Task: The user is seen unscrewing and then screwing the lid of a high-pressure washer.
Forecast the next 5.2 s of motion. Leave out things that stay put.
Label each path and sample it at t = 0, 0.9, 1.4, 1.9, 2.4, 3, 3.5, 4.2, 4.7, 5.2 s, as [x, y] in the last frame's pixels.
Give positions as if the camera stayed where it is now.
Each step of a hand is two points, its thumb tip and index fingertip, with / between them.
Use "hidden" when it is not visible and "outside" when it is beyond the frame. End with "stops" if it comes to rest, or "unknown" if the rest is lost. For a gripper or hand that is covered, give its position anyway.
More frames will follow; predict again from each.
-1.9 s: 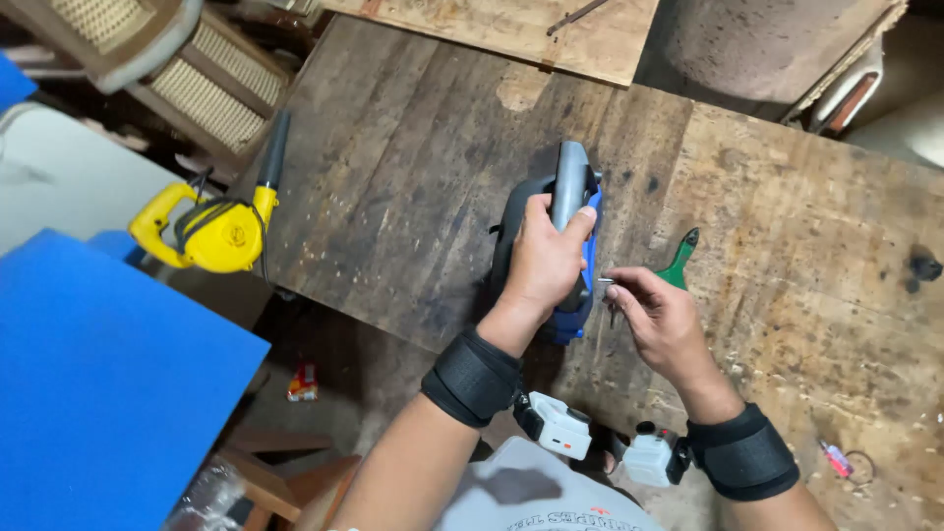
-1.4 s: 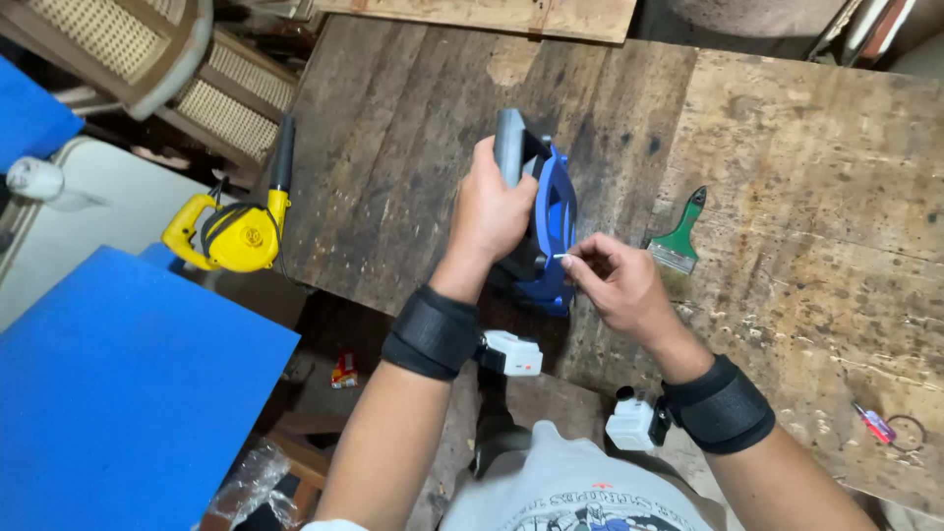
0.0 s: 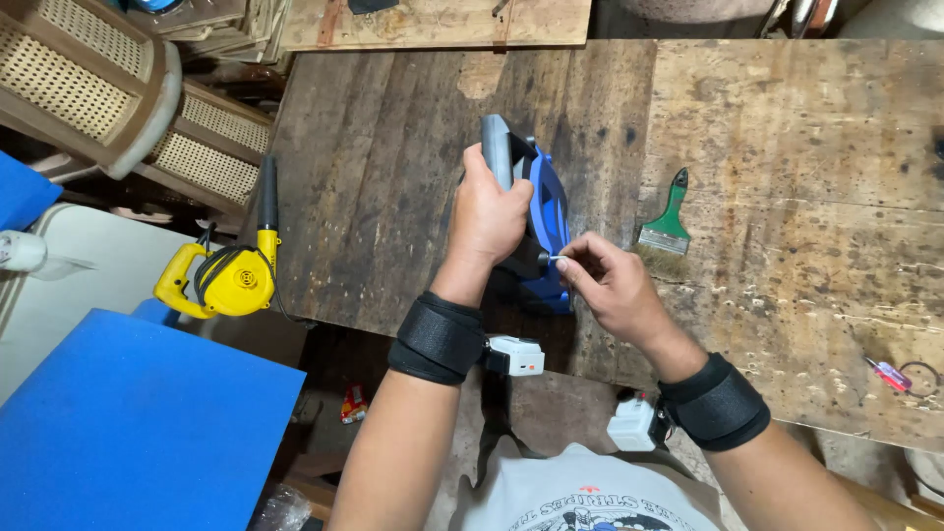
blue pressure washer with grey handle: [537, 218] [536, 225] [539, 222] [532, 228] [534, 222] [533, 226] [534, 230] [536, 221] [517, 264] [540, 315]
metal hex key: [556, 258] [576, 269] [570, 262] [561, 263] [563, 266] [562, 267] [556, 279] [536, 277] [523, 296] [541, 348]
left hand: [520, 179]/[488, 145] [520, 185]/[492, 141] [516, 162]/[489, 128] [492, 247]/[497, 226] [517, 168]/[478, 116] [516, 178]/[480, 123] [517, 193]/[491, 118] [524, 192]/[524, 132] [510, 220]/[498, 214] unknown
right hand: [560, 264]/[561, 260] [589, 263]/[588, 264] [599, 264]/[597, 262] [588, 270]/[583, 268] [590, 273]/[586, 271] [588, 271]/[587, 273] [578, 292]/[582, 283] [548, 289]/[548, 272] [531, 309]/[533, 294] [546, 314]/[549, 311]

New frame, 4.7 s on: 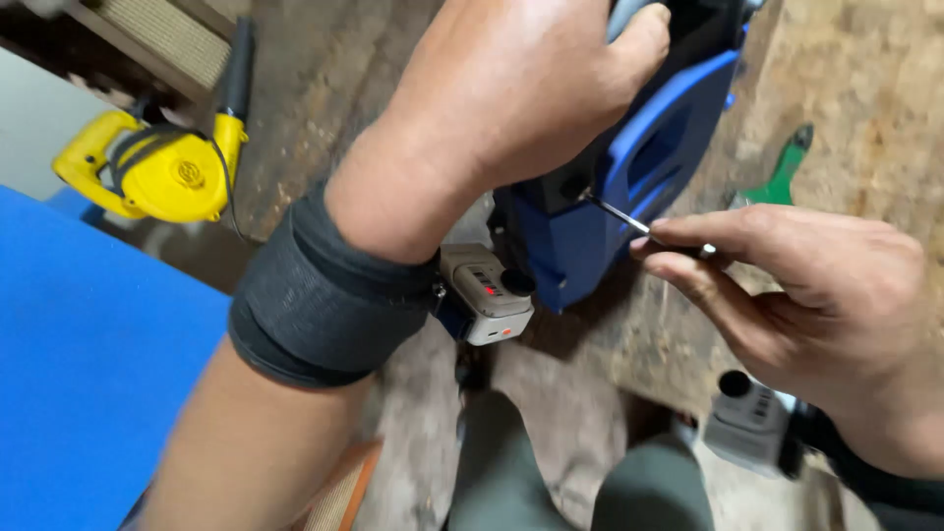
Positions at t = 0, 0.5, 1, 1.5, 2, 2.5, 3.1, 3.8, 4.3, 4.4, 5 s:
blue pressure washer with grey handle: [637, 148] [677, 280] [724, 437] outside outside [754, 490] [746, 504] outside outside outside outside
metal hex key: [637, 226] [670, 361] outside outside outside outside outside outside outside outside outside
right hand: [651, 261]/[668, 224] [814, 308]/[783, 289] outside outside outside outside outside outside outside outside outside

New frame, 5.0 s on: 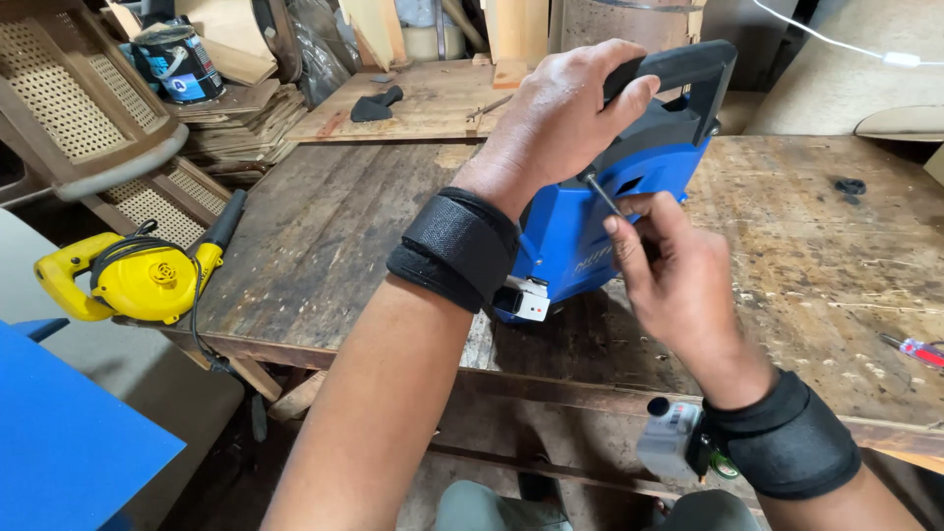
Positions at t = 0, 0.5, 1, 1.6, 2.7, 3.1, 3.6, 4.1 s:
right hand: [611, 226]/[623, 219] [630, 235]/[616, 225] [618, 239]/[627, 255] [615, 244]/[643, 241] [618, 242]/[635, 229] [648, 231]/[647, 241] [631, 225]/[630, 250] [618, 231]/[632, 231]

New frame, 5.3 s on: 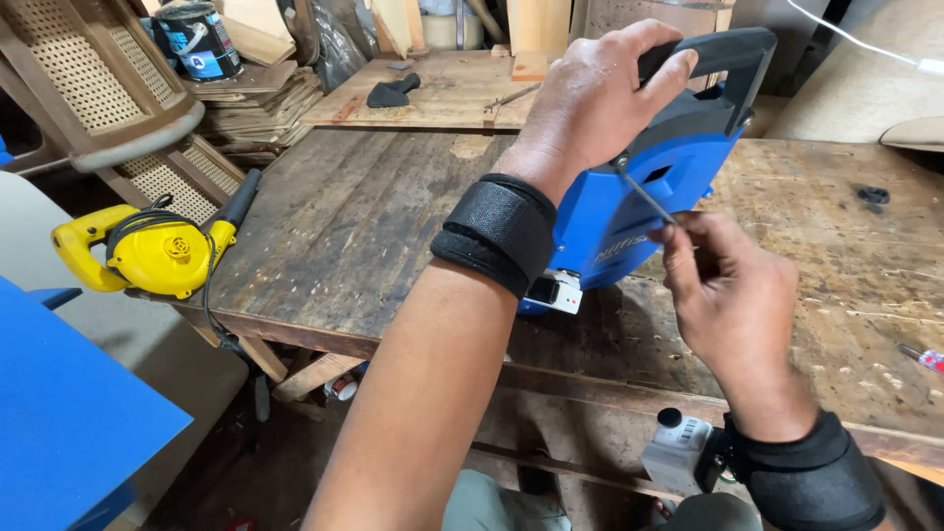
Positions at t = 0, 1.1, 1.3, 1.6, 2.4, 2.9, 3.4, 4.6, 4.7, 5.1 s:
blue pressure washer with grey handle: [646, 170] [651, 169] [650, 170] [649, 169] [648, 169] hidden hidden [668, 179] stops
metal hex key: [651, 201] [654, 197] [649, 194] [649, 193] [643, 222] [680, 231] [721, 246] [656, 219] stops
right hand: [664, 232]/[668, 224] [672, 222]/[667, 247] [667, 221]/[661, 244] [661, 220]/[659, 244] [667, 238]/[675, 230] [710, 251]/[730, 264] [741, 284]/[745, 313] [666, 264]/[671, 276] [663, 264]/[667, 276] [662, 264]/[665, 282]

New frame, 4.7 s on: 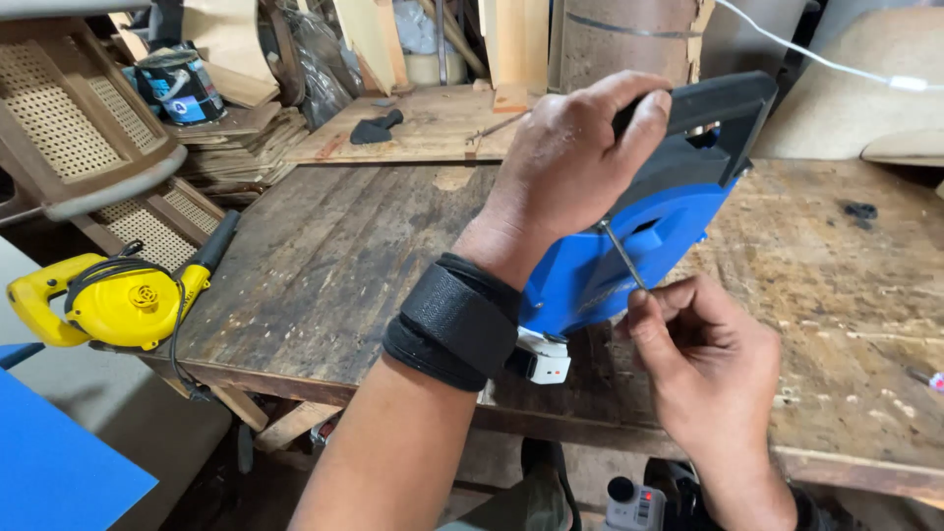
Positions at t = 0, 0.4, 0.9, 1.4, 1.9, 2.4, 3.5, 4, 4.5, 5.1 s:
left hand: [663, 99]/[664, 81] [653, 91]/[662, 80] [635, 93]/[653, 88] [641, 104]/[651, 81] [646, 102]/[661, 83] [644, 103]/[667, 79] [637, 100]/[660, 83] stops
right hand: [637, 305]/[643, 318] [636, 305]/[641, 324] [637, 294]/[651, 300] [638, 298]/[652, 295] [642, 289]/[655, 300] [635, 299]/[650, 307] [635, 297]/[649, 294] [631, 306]/[631, 301] [646, 305]/[636, 306] [625, 308]/[621, 319]

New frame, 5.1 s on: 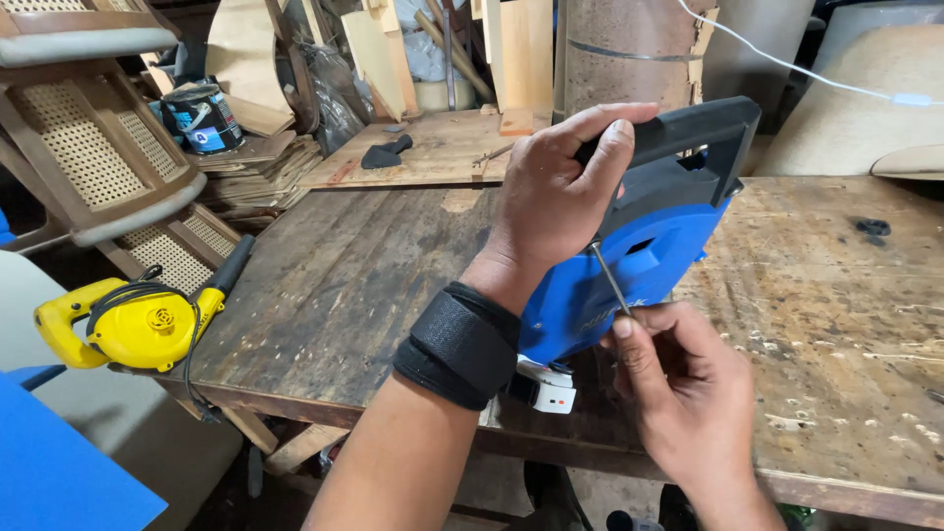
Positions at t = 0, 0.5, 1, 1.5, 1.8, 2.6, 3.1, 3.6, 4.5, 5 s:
metal hex key: [612, 280] [617, 276] [637, 296] [619, 273] [618, 274] [616, 269] [616, 269] [612, 288] [612, 273] [608, 273]
left hand: [631, 127]/[654, 110] [627, 121]/[651, 103] [626, 127]/[650, 108] [627, 123]/[653, 105] [626, 121]/[652, 104] [627, 120]/[650, 104] [621, 119]/[643, 100] stops
right hand: [629, 329]/[626, 340] [647, 325]/[646, 301] [658, 333]/[660, 345] [644, 312]/[644, 335] [638, 313]/[639, 336] [637, 300]/[626, 326] [634, 304]/[643, 303] [635, 317]/[643, 312] [631, 307]/[626, 325] [630, 304]/[621, 329]

